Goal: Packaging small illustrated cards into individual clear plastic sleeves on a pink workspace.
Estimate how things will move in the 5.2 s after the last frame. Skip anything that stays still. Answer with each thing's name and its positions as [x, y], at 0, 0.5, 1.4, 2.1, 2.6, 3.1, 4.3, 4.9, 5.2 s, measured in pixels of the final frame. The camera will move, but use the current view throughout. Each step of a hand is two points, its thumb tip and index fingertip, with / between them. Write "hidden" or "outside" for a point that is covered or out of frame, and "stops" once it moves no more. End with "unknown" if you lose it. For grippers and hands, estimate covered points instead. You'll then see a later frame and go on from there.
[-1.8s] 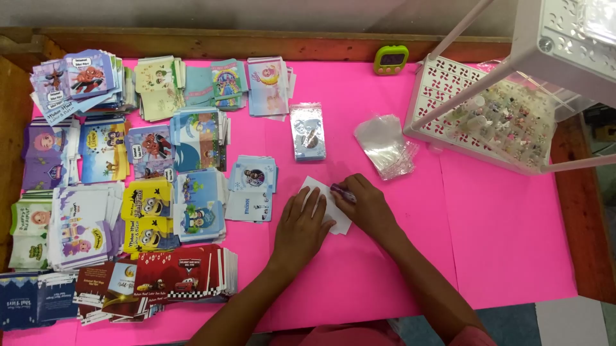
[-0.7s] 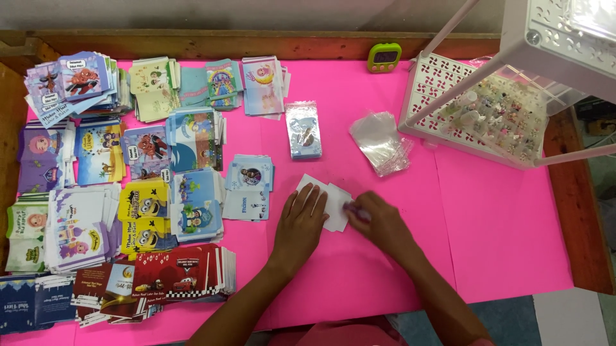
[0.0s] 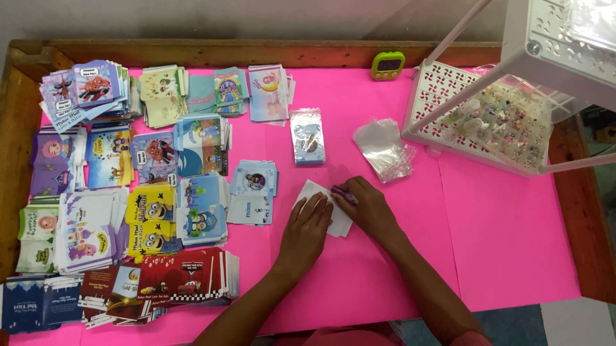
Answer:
small purple glue applicator: [344, 194] [351, 240] [412, 189] stops
left hand: [330, 219]/[331, 204] [331, 221]/[332, 206] [322, 229]/[337, 214] [339, 243]/[335, 228] [323, 220]/[322, 217] [317, 221]/[322, 221] [310, 225]/[321, 220] [311, 222]/[320, 217] [308, 220]/[320, 218]
right hand: [336, 196]/[341, 190] [342, 240]/[348, 237] [408, 190]/[418, 181] [393, 206]/[397, 200] [341, 221]/[343, 214] [343, 214]/[345, 209] [345, 221]/[351, 231] [321, 230]/[324, 240] [338, 223]/[344, 234]

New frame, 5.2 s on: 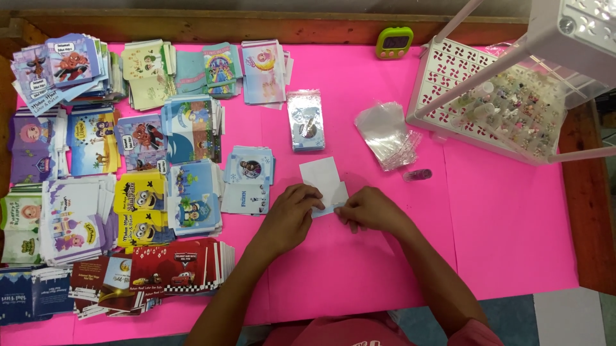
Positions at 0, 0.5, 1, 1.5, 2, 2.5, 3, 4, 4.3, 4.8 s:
light blue Frozen card envelope: [323, 186] [325, 186] [323, 201] [325, 203] [325, 204] [321, 205] [323, 204] [326, 205] [336, 216] [332, 220]
left hand: [308, 211]/[321, 209] [321, 209]/[323, 204] [338, 217]/[333, 199] [335, 200]/[336, 185] [330, 203]/[328, 188] [327, 204]/[327, 193] [322, 204]/[327, 190] [323, 201]/[324, 185] [324, 200]/[322, 193] [326, 198]/[325, 197]
right hand: [340, 215]/[345, 226] [353, 208]/[360, 220] [346, 197]/[344, 176] [347, 196]/[342, 180] [343, 201]/[343, 189] [329, 186]/[335, 194] [342, 184]/[351, 192] [339, 190]/[342, 184] [335, 189]/[336, 179] [330, 190]/[328, 191]

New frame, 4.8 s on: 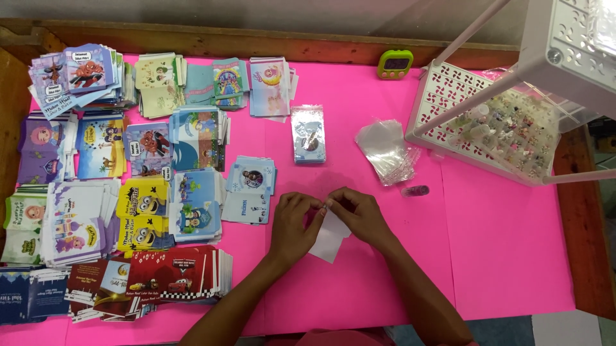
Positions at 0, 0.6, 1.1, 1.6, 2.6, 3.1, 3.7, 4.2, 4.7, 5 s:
light blue Frozen card envelope: [329, 232] [324, 240] [328, 232] [337, 214] [327, 228] [318, 235] [303, 213] [317, 201] [317, 188] [326, 189]
left hand: [323, 210]/[323, 209] [320, 213]/[320, 214] [319, 213]/[322, 209] [318, 223]/[314, 223] [324, 209]/[322, 206] [317, 204]/[320, 206] [286, 191]/[290, 195] [301, 192]/[307, 187] [299, 197]/[304, 183] [304, 197]/[316, 186]
right hand: [328, 202]/[326, 203] [328, 205]/[326, 209] [332, 200]/[332, 205] [353, 185]/[349, 187] [335, 195]/[335, 199] [326, 208]/[325, 211] [349, 196]/[348, 199] [347, 188]/[348, 170] [332, 202]/[331, 195] [337, 197]/[338, 191]

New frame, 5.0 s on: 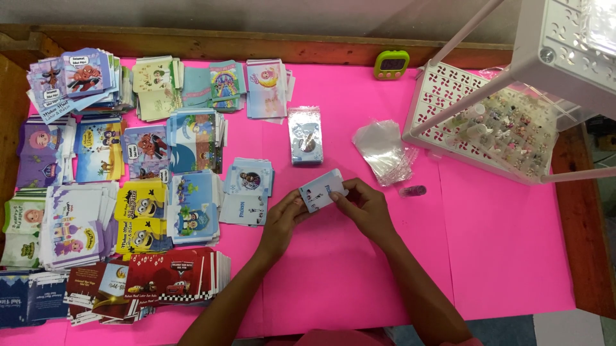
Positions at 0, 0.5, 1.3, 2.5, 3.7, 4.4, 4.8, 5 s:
light blue Frozen card envelope: [322, 190] [324, 187] [322, 188] [322, 233] [321, 190] [316, 193] [314, 215] [317, 223]
left hand: [301, 199]/[313, 187] [314, 205]/[311, 192] [308, 205]/[309, 195] [314, 205]/[317, 208] [316, 202]/[317, 208] [304, 202]/[305, 209] [307, 201]/[307, 202] [317, 208]/[316, 206]
right hand: [334, 199]/[335, 192] [325, 211]/[348, 167] [356, 184]/[371, 160] [324, 214]/[325, 224] [324, 207]/[332, 179] [358, 183]/[367, 162] [327, 209]/[324, 204] [325, 208]/[317, 213]

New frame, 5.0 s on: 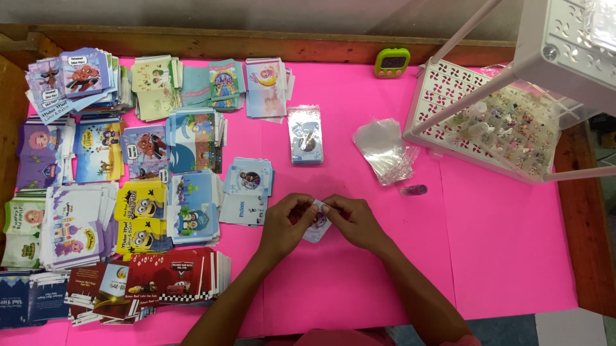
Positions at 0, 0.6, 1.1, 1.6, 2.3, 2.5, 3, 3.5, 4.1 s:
light blue Frozen card envelope: [317, 222] [311, 229] [328, 208] [322, 230] [315, 201] [320, 201] [327, 199] [326, 201] [345, 187]
clear plastic sleeve: hidden hidden hidden hidden [381, 149] [380, 150] [342, 170] [311, 182] [291, 189]
left hand: [317, 207]/[316, 205] [307, 203]/[310, 206] [313, 204]/[309, 202] [311, 204]/[313, 208] [313, 205]/[308, 192] [320, 212]/[317, 199] [320, 208]/[314, 181] [291, 191]/[298, 184] [294, 193]/[295, 190]
right hand: [325, 207]/[317, 212] [327, 211]/[326, 220] [333, 197]/[324, 199] [325, 213]/[324, 224] [351, 169]/[377, 151] [352, 169]/[377, 153] [328, 199]/[334, 170] [336, 192]/[336, 179] [349, 184]/[355, 174]

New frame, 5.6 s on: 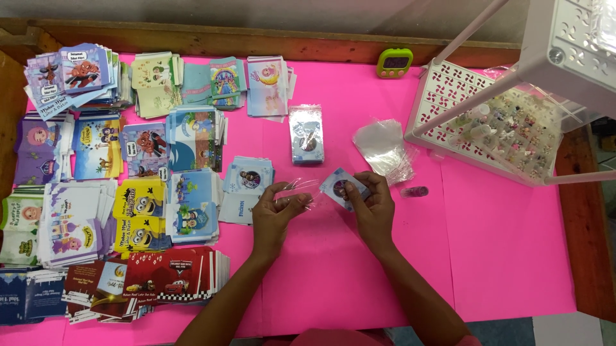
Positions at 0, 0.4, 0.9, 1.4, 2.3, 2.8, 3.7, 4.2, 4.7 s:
light blue Frozen card envelope: [344, 189] [336, 196] [334, 199] [330, 200] [318, 187] [315, 190] stops
clear plastic sleeve: [299, 193] [299, 195] [298, 195] [303, 196] [309, 185] stops
left hand: [305, 196]/[293, 187] [304, 196]/[294, 185] [305, 198]/[295, 184] [311, 201]/[299, 185] [300, 197]/[292, 182] [304, 197]/[294, 184] [313, 202]/[299, 185] [312, 202]/[307, 192] [308, 202]/[305, 197]
right hand: [351, 186]/[358, 176] [342, 194]/[348, 184] [339, 192]/[339, 187] [337, 191]/[340, 182] [337, 192]/[354, 178] [333, 196]/[349, 182] [331, 200]/[344, 184] [329, 199]/[349, 180] [328, 201]/[351, 180]

